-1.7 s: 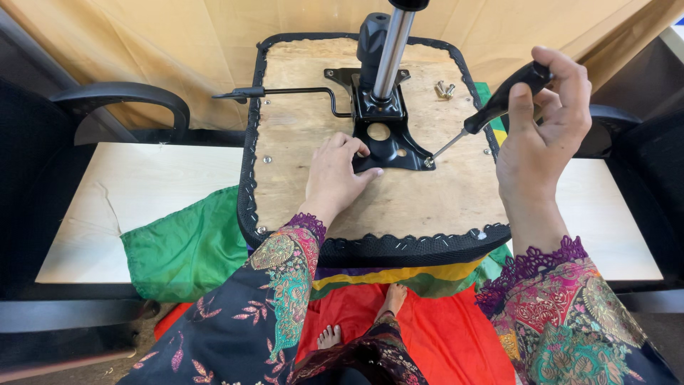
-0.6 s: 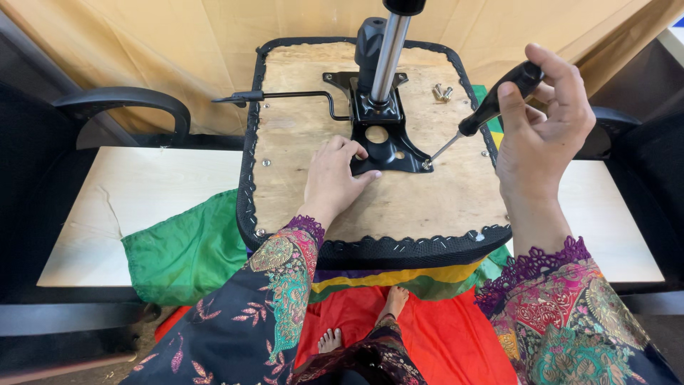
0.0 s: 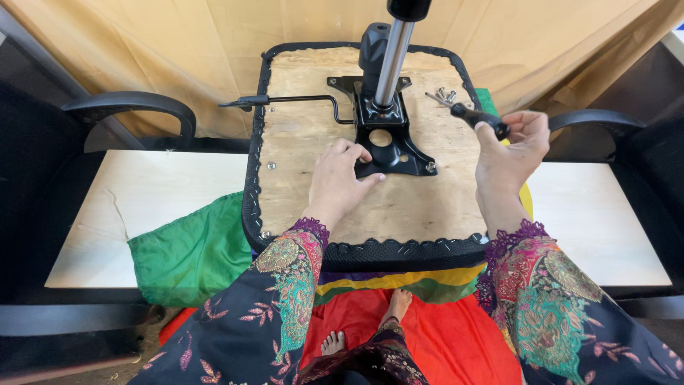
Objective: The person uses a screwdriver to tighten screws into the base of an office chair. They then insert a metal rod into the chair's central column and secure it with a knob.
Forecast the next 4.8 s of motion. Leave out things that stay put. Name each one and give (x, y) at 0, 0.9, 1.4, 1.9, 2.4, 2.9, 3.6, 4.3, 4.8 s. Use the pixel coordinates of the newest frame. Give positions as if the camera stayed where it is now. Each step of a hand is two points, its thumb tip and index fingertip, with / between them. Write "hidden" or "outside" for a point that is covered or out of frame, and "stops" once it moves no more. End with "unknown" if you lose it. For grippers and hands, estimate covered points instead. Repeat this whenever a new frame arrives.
black-handled screwdriver: (467, 114) (440, 131) (440, 131) (440, 131) (440, 131) (440, 131) (440, 131) (448, 134) (461, 78)
brass-colored bolt: (431, 167) hidden hidden hidden (462, 135) (449, 104) hidden hidden hidden
left hand: (381, 179)/(368, 161) (382, 180)/(368, 163) (381, 179)/(367, 163) (381, 180)/(368, 163) (381, 181)/(367, 163) (376, 183)/(362, 164) (375, 184)/(362, 165) (353, 158)/(338, 149) (291, 132)/(269, 128)
right hand: (482, 122)/(509, 119) (425, 166)/(432, 166) (436, 169)/(426, 165) (445, 168)/(437, 168) (454, 131)/(453, 125) (458, 117)/(453, 113) (472, 108)/(471, 100) (448, 152)/(460, 140) (464, 59)/(491, 28)

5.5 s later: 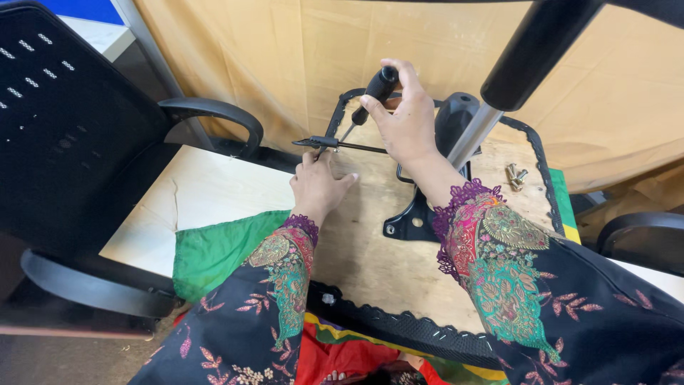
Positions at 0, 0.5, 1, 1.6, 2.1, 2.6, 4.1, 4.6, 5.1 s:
black-handled screwdriver: (363, 110) (354, 105) (353, 107) (350, 108) (352, 110) (350, 110) (344, 114) (345, 112) (350, 110)
left hand: (355, 178)/(329, 151) (356, 176)/(328, 147) (358, 176)/(330, 147) (357, 177)/(328, 147) (358, 178)/(329, 148) (357, 178)/(329, 148) (358, 178)/(330, 148) (350, 174)/(330, 159) (317, 135)/(302, 122)
right hand: (363, 101)/(384, 64) (357, 98)/(373, 59) (356, 80)/(358, 53) (353, 82)/(353, 62) (367, 82)/(354, 60) (365, 84)/(347, 69) (343, 88)/(337, 65) (347, 86)/(351, 69) (359, 80)/(359, 61)

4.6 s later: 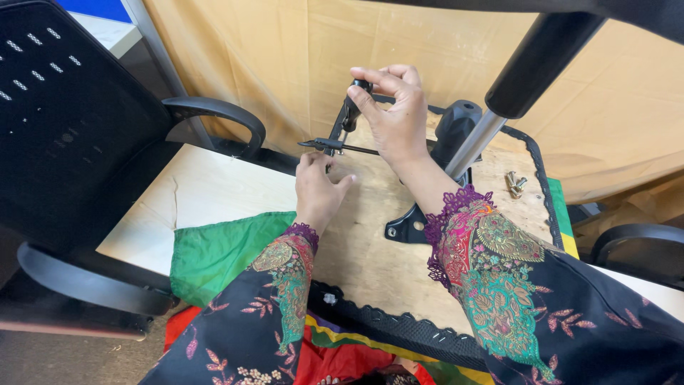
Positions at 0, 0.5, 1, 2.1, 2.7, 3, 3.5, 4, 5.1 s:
left hand: (353, 178)/(333, 163) (322, 140)/(307, 126) (320, 134)/(320, 133) stops
right hand: (353, 93)/(357, 75) (365, 87)/(365, 68) (369, 81)/(365, 66) (368, 88)/(361, 68) (378, 89)/(374, 70) (370, 90)/(380, 68) (372, 91)/(368, 67) (367, 92)/(360, 70) (356, 94)/(353, 74)

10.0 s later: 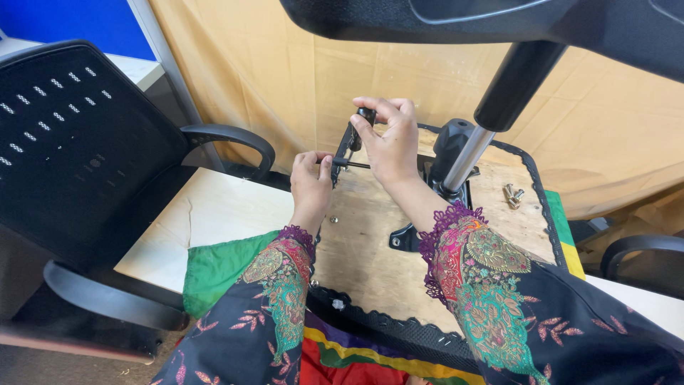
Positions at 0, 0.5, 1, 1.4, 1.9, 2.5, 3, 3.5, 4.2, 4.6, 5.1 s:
right hand: (356, 121)/(359, 103) (364, 114)/(358, 96) (372, 113)/(363, 95) (373, 116)/(365, 94) (371, 114)/(368, 102) (366, 117)/(365, 101) (363, 118)/(367, 98) (367, 115)/(369, 97) (359, 119)/(362, 100) (376, 115)/(368, 91) (379, 119)/(369, 95)

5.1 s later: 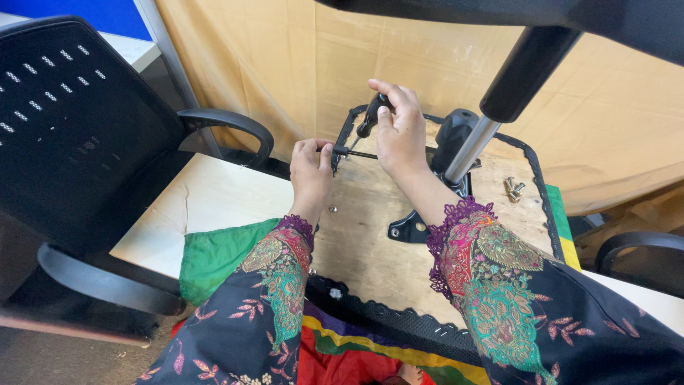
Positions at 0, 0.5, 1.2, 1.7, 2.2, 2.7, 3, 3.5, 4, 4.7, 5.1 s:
black-handled screwdriver: (367, 125) (379, 130) (536, 188) (521, 207) (488, 203) (484, 200) (508, 196) (525, 205) (521, 204) (498, 202) (498, 202)
left hand: (327, 145)/(329, 147) (330, 146)/(330, 148) (332, 145)/(332, 146) (327, 146)/(328, 138) (333, 138)/(337, 135) (339, 134)/(337, 130) (334, 142)/(331, 138) (337, 149)/(334, 145) (342, 148)/(337, 146) (342, 155)/(338, 151) (344, 155)/(337, 147)
right hand: (382, 108)/(372, 82) (394, 122)/(396, 99) (598, 178)/(613, 173) (552, 220)/(571, 224) (481, 224)/(501, 223) (476, 221)/(498, 218) (480, 183)/(489, 184) (476, 197)/(492, 189) (510, 224)/(519, 210) (488, 222)/(496, 208) (483, 220)/(490, 214)

